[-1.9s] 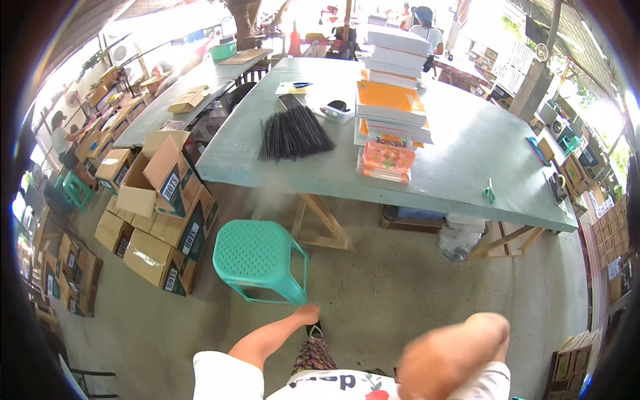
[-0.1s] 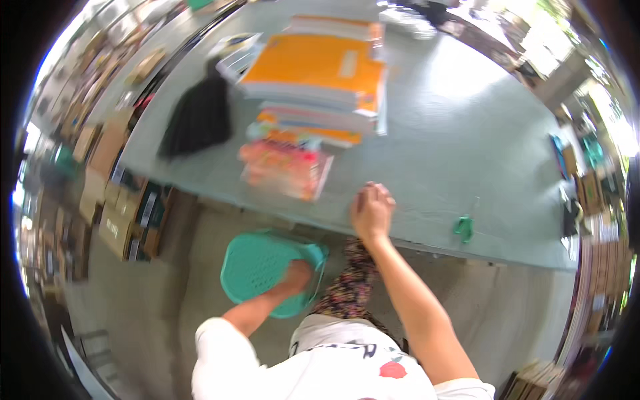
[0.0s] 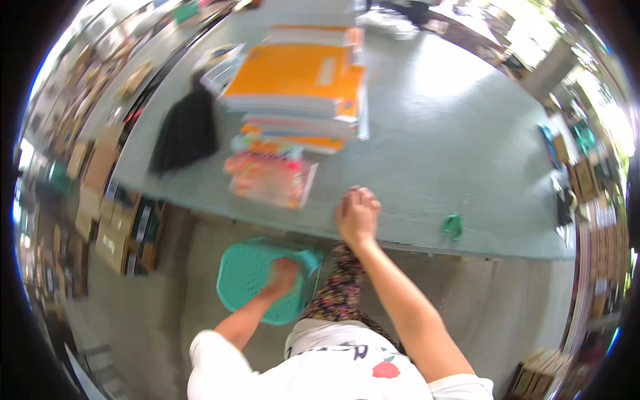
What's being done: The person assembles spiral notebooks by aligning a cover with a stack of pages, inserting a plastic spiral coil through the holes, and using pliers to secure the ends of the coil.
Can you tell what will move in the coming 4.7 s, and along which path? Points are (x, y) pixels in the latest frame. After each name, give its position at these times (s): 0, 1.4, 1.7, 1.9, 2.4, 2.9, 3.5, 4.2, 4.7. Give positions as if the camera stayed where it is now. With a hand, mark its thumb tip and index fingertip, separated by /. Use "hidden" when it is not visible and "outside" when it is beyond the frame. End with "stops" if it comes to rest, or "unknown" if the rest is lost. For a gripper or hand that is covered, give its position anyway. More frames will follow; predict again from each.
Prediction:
green plastic stool: (262, 280) (232, 243) (232, 243) (232, 243) hidden hidden hidden hidden hidden
green-handled scissors: (455, 224) (462, 232) (455, 232) (398, 224) (225, 164) (207, 160) stops
bundle of colorful small boxes: (270, 176) (270, 176) (270, 176) (270, 176) (270, 176) (275, 174) (270, 237) (263, 239) (255, 239)
left hand: (289, 272)/(290, 271) (229, 187)/(229, 183) (232, 177)/(232, 173) (238, 183)/(234, 173) (234, 173)/(241, 165) (257, 181)/(257, 145) (246, 246)/(250, 234) (239, 238)/(244, 223) (243, 175)/(240, 164)
right hand: (344, 205)/(350, 196) (450, 229)/(469, 238) (448, 227)/(455, 236) (406, 235)/(406, 221) (270, 202)/(302, 177) (290, 194)/(322, 169) (280, 258)/(299, 232) (289, 259)/(300, 241) (253, 98)/(245, 83)

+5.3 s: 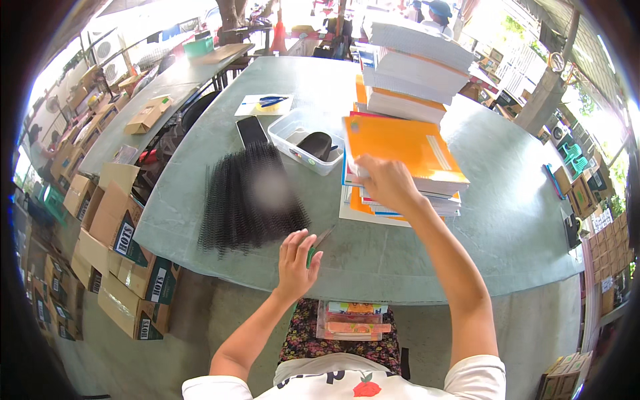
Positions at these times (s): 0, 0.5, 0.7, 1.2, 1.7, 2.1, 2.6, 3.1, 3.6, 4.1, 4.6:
green-handled scissors: (314, 249) (314, 249) (314, 249) (314, 249) (314, 249) (314, 249) (314, 249) (314, 249) (314, 249) (268, 192) hidden
batch of unbound notebooks: (405, 152) (405, 207) (390, 276) (363, 285) (369, 289) (366, 291) (367, 297) (370, 292) (366, 290) (372, 296) (364, 296)
brown notebook: hidden (403, 255) (386, 298) (362, 303) (368, 307) (365, 307) (365, 311) (367, 307) (364, 307) (367, 312) (361, 315)
pile of black spiral coils: (250, 198) (250, 198) (250, 198) (250, 198) (238, 195) (212, 204) (203, 198) stops
black rubber pad: (315, 144) (315, 144) (315, 144) (315, 144) (315, 144) (315, 144) (317, 145) (308, 123) (289, 187) (279, 199) (279, 199)
left hand: (318, 254)/(313, 236) (356, 272)/(346, 240) (343, 302)/(341, 284) (296, 242)/(289, 239) (285, 203)/(280, 189) (255, 206)/(249, 192) (319, 158)/(302, 132) (306, 131)/(293, 119) (296, 215)/(291, 192) (262, 188)/(263, 188) (424, 13)/(431, 5)
right hand: (358, 181)/(362, 168) (449, 280)/(473, 253) (401, 318)/(407, 298) (393, 320)/(398, 308) (421, 280)/(423, 275) (418, 280)/(415, 284) (418, 284)/(416, 289) (425, 280)/(423, 293) (422, 281)/(418, 285) (423, 285)/(420, 290) (418, 287)/(416, 292)

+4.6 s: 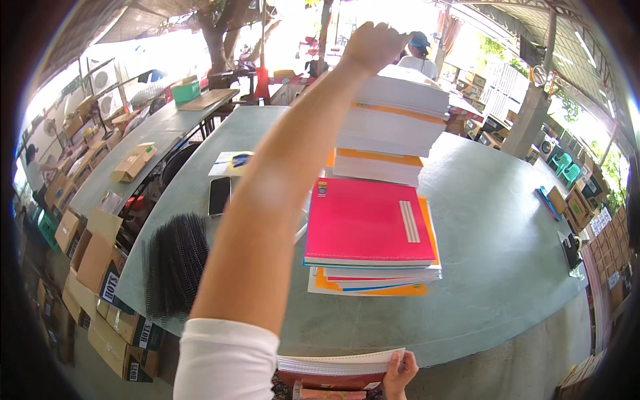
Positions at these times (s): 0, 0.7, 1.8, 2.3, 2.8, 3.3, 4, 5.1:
batch of unbound notebooks: (338, 364) (334, 352) (341, 346) (328, 351) (336, 360) (335, 369) (337, 364) (337, 364)
brown notebook: (335, 382) (335, 371) (337, 367) (326, 372) (318, 379) (328, 384) (342, 385) (342, 388)
black spiral coil: hidden hidden hidden (115, 330) (274, 373) (255, 383) (255, 381) (269, 375)
left hand: (388, 54)/(396, 42) (211, 259)/(210, 256) (114, 271)/(115, 276) (116, 331)/(113, 312) (276, 378)/(274, 372) (256, 391)/(256, 383) (266, 384)/(265, 374) (275, 379)/(273, 379)
right hand: (394, 354)/(394, 357) (399, 346)/(394, 347) (403, 347)/(400, 342) (391, 344)/(393, 337) (319, 369)/(324, 358) (315, 380)/(307, 373) (279, 380)/(288, 374) (287, 385)/(282, 376)

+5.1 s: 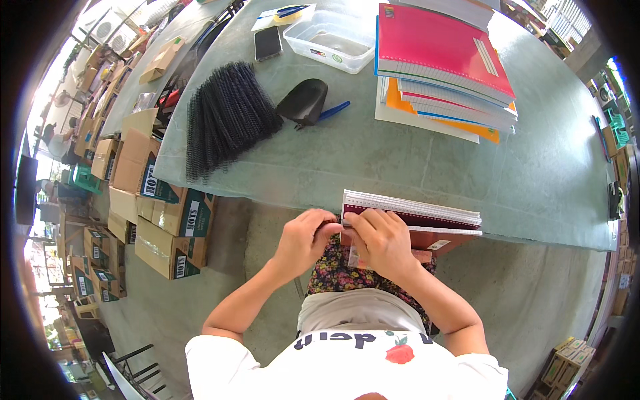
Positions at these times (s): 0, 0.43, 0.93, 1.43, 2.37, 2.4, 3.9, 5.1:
brown notebook: (415, 240) (416, 239) (415, 237) (413, 238) (401, 231) (401, 231) (402, 232) (407, 235)
black spiral coil: (331, 222) (336, 222) (318, 219) (309, 221) hidden hidden hidden (359, 211)
black rubber pad: (303, 101) (303, 101) (303, 101) (311, 101) (320, 206) (338, 219) (339, 214) (381, 254)
left hand: (338, 226)/(334, 228) (337, 228)/(333, 238) (319, 222)/(320, 212) (305, 88)/(303, 73) (328, 223)/(334, 211) (327, 218)/(330, 207) (321, 210)/(331, 196) (378, 244)/(386, 237)
right hand: (351, 234)/(347, 220) (356, 237)/(348, 219) (349, 224)/(352, 214) (346, 225)/(349, 219) (415, 231)/(414, 225) (416, 231)/(414, 225) (404, 228)/(403, 220) (440, 245)/(441, 234)

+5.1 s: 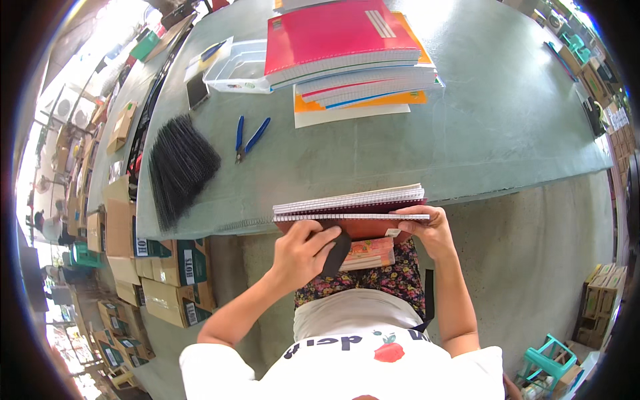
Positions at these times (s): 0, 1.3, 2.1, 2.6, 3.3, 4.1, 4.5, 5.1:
brown notebook: (355, 226) (391, 222) (351, 227) (334, 223) (348, 226) (329, 231) (367, 225) (367, 222)
black spiral coil: (300, 218) (276, 213) (345, 212) (328, 211) (338, 214) (314, 218) (352, 208) (356, 205)
black rubber pad: (337, 252) (368, 208) (347, 151) (339, 156) stops
blue-handled pliers: (247, 140) (247, 140) (247, 140) (247, 140) (247, 140) (255, 158) (257, 174) (232, 200)
left hand: (328, 243)/(331, 235) (362, 203)/(372, 189) (332, 135)/(333, 123) (410, 232)/(415, 224) (258, 93)/(254, 83) (250, 167)/(255, 155) (265, 195)/(248, 168) (246, 210)/(244, 198)
right hand: (398, 226)/(394, 214) (412, 209)/(398, 211) (396, 216)/(388, 210) (403, 230)/(400, 226) (406, 220)/(403, 212) (334, 236)/(332, 216) (285, 226)/(282, 217) (289, 219)/(279, 207)

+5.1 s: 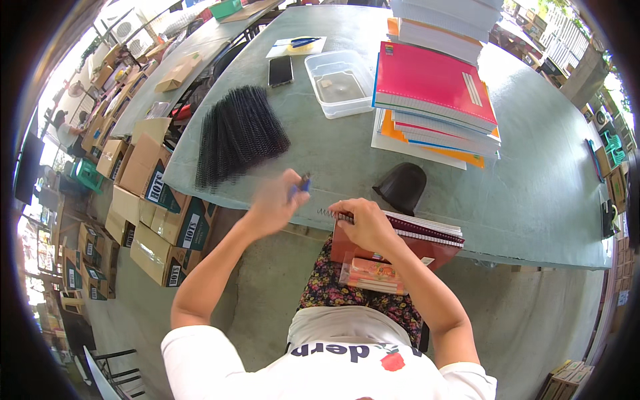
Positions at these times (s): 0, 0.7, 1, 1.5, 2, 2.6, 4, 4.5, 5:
brown notebook: (406, 251) (407, 249) (406, 251) (407, 253) (407, 252) (421, 261) (532, 213) stops
black spiral coil: (402, 233) (402, 233) (403, 232) (403, 237) (403, 236) (419, 249) (514, 202) stops
black spiral coil: hidden hidden hidden hidden hidden hidden (207, 151) (173, 158) (243, 248)
blue-handled pliers: (300, 186) (295, 184) (321, 232) (320, 235) (319, 253) (324, 185) (320, 170) stops
left hand: (299, 201)/(301, 190) (300, 180)/(293, 178) (320, 243)/(320, 242) (319, 246)/(319, 243) (322, 241)/(338, 253) (338, 201)/(334, 195) (214, 127)/(211, 133) (169, 144)/(168, 141) (243, 168)/(256, 176)
right hand: (339, 224)/(332, 211) (341, 221)/(334, 209) (340, 221)/(331, 205) (340, 227)/(322, 220) (338, 226)/(344, 222) (355, 255)/(355, 237) outside outside (357, 217)/(364, 191)

